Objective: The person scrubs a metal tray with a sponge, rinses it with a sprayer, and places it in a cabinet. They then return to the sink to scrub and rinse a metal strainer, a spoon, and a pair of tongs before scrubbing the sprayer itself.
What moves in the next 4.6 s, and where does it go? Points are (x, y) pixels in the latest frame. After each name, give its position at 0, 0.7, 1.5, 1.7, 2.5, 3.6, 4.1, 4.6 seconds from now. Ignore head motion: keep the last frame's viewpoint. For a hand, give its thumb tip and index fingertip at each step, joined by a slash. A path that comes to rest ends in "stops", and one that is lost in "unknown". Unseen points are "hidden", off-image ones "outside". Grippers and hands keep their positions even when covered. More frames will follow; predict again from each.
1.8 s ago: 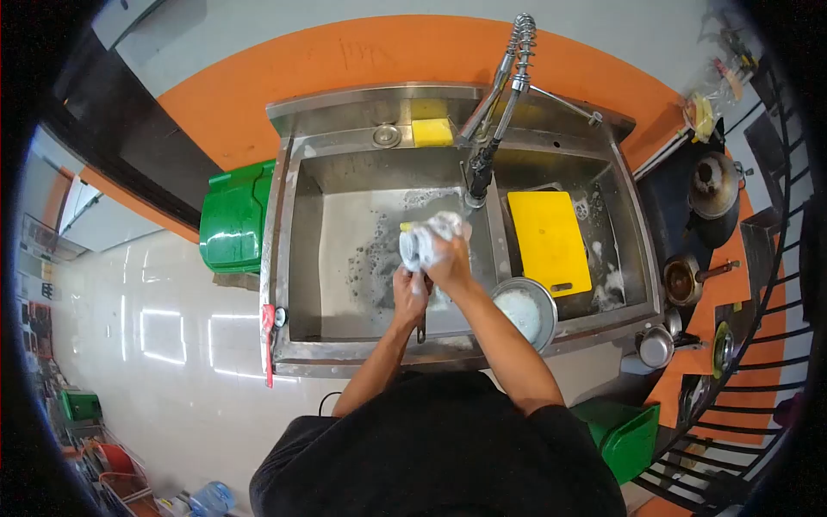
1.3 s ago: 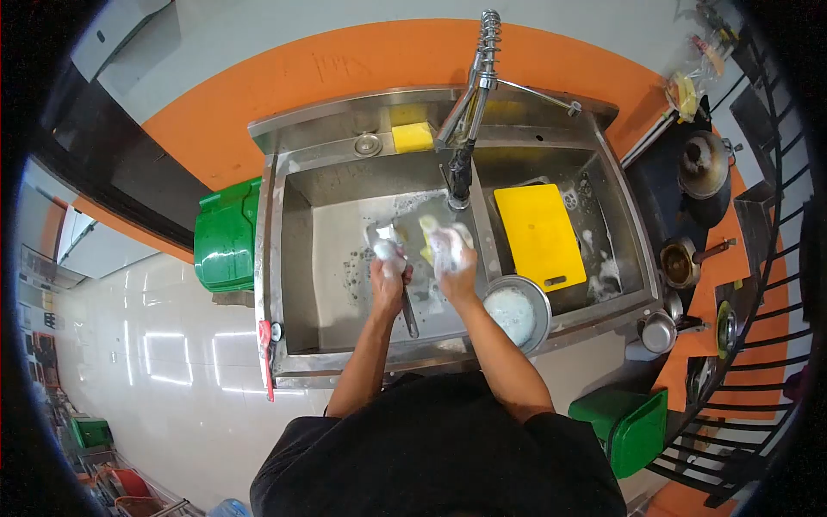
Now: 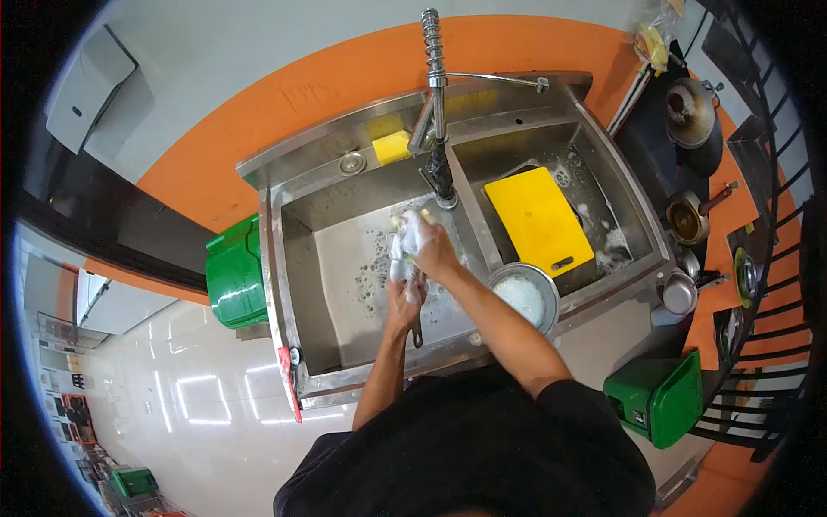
soapy yellow sponge: (411, 229) (393, 261) (396, 246) (412, 206) (411, 236) (528, 283) (507, 311) (516, 318)
bunch of metal cutlery: (406, 277) (373, 252) (412, 288) (410, 278) (408, 286) (461, 255) (456, 193) (463, 200)
left hand: (415, 269)/(417, 266) (373, 248)/(376, 232) (410, 258)/(416, 258) (418, 273)/(417, 277) (403, 261)/(419, 262) (472, 254)/(471, 258) (461, 185)/(458, 186) (472, 195)/(459, 193)
right hand: (401, 239)/(399, 219) (388, 270)/(392, 246) (400, 243)/(396, 220) (403, 210)/(402, 199) (404, 237)/(404, 227) (519, 295)/(532, 265) (518, 297)/(521, 278) (567, 247)/(568, 241)

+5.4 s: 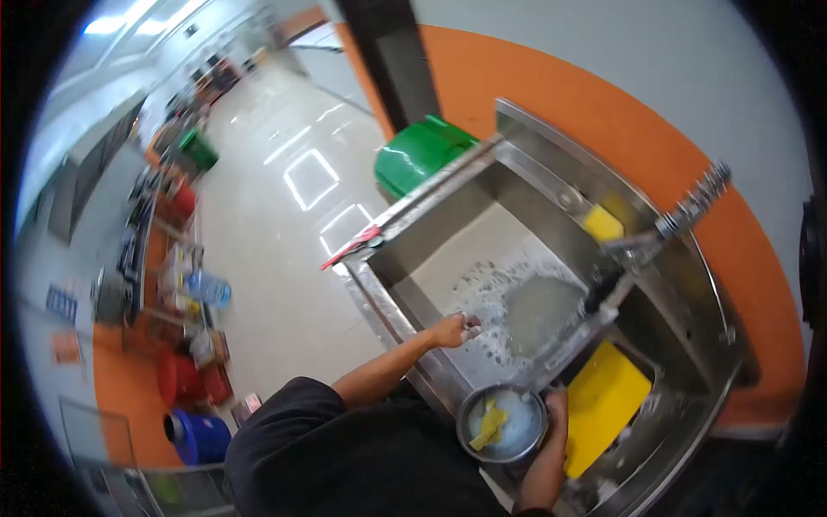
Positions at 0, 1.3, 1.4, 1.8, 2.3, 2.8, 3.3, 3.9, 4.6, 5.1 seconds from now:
soapy yellow sponge: (488, 425) (505, 408) (513, 410) (525, 416) (524, 367) (526, 317) (514, 314) (470, 330) (481, 419) (481, 419)
black long-handled spoon: (470, 323) (475, 286) (478, 288) (470, 297) (465, 318) (488, 320) (477, 298) (475, 278) (541, 324) (506, 315)
black and chrome faucet sprayer: (603, 284) (603, 284) (603, 284) (603, 284) (603, 284) (603, 284) (603, 284) (603, 284) (603, 284) (543, 281)
left hand: (481, 325)/(478, 320) (471, 285)/(472, 286) (473, 285)/(475, 284) (469, 289)/(470, 293) (477, 320)/(493, 311) (483, 324)/(503, 314) (490, 288)/(498, 289) (488, 262)/(490, 266) (572, 321)/(572, 319) (524, 300)/(536, 294)
right hand: (543, 379)/(545, 374) (479, 398)/(496, 397) (485, 397)/(501, 396) (500, 415)/(523, 409) (512, 356)/(533, 351) (513, 307)/(521, 308) (518, 309)/(518, 304) (460, 328)/(466, 327) (532, 391)/(548, 388) (551, 255)/(553, 250)

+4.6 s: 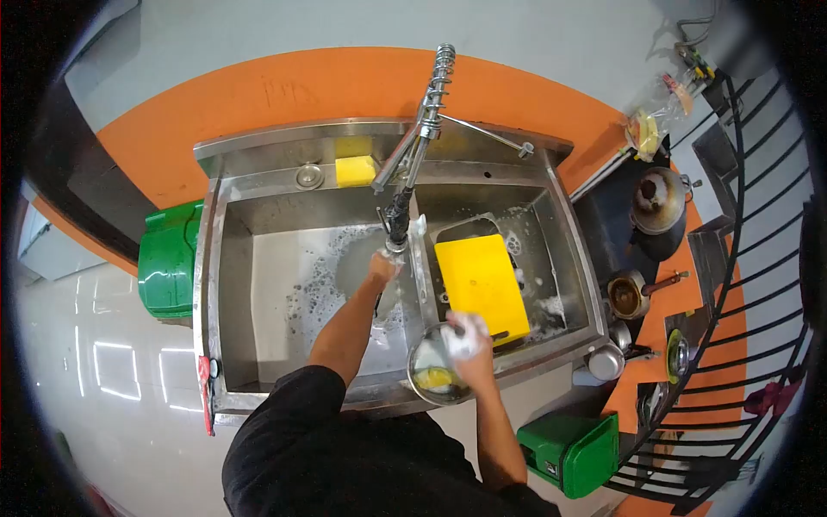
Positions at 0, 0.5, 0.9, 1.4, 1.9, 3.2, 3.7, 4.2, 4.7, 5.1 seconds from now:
black long-handled spoon: (382, 282) (353, 305) (347, 307) (354, 286) (350, 303) (350, 320) (355, 316) (356, 317) (348, 335) (357, 308)
black and chrome faucet sprayer: (398, 220) (359, 255) (339, 268) (336, 284) (339, 292) (362, 289) (358, 298) (357, 295) (349, 281) (341, 304)
left hand: (400, 256)/(398, 254) (353, 282)/(355, 268) (343, 274)/(347, 264) (353, 288)/(357, 288) (349, 295)/(348, 295) (351, 316)/(354, 314) (355, 311)/(356, 310) (357, 312)/(363, 311) (352, 300)/(357, 299) (360, 313)/(353, 305)
right hand: (445, 325)/(451, 311) (344, 232)/(342, 227) (346, 206)/(345, 232) (339, 214)/(330, 240) (346, 230)/(346, 260) (372, 230)/(367, 249) (378, 235)/(372, 260) (358, 235)/(355, 257) (354, 227)/(350, 241) (351, 230)/(352, 262)

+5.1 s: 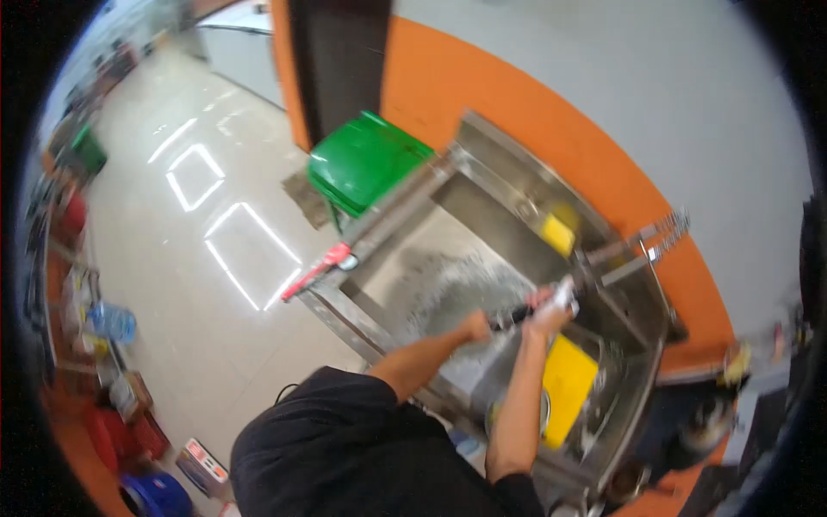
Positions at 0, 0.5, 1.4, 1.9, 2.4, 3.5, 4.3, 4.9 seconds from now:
black long-handled spoon: (488, 326) (460, 330) (508, 305) (507, 311) (506, 313) (481, 316) (482, 318) (319, 271)
black and chrome faucet sprayer: (517, 314) (519, 317) (547, 305) (547, 309) (547, 306) (526, 304) (517, 303) (529, 303)
left hand: (489, 331)/(485, 321) (488, 322)/(484, 323) (544, 317)/(542, 300) (549, 317)/(543, 305) (547, 318)/(543, 305) (485, 311)/(483, 318) (485, 317)/(486, 319) (339, 270)/(332, 253)
right hand: (572, 277)/(554, 296) (573, 284)/(553, 298) (486, 313)/(476, 314) (486, 314)/(474, 314) (482, 317)/(468, 316) (577, 274)/(551, 284) (571, 266)/(554, 280) (569, 277)/(561, 286)

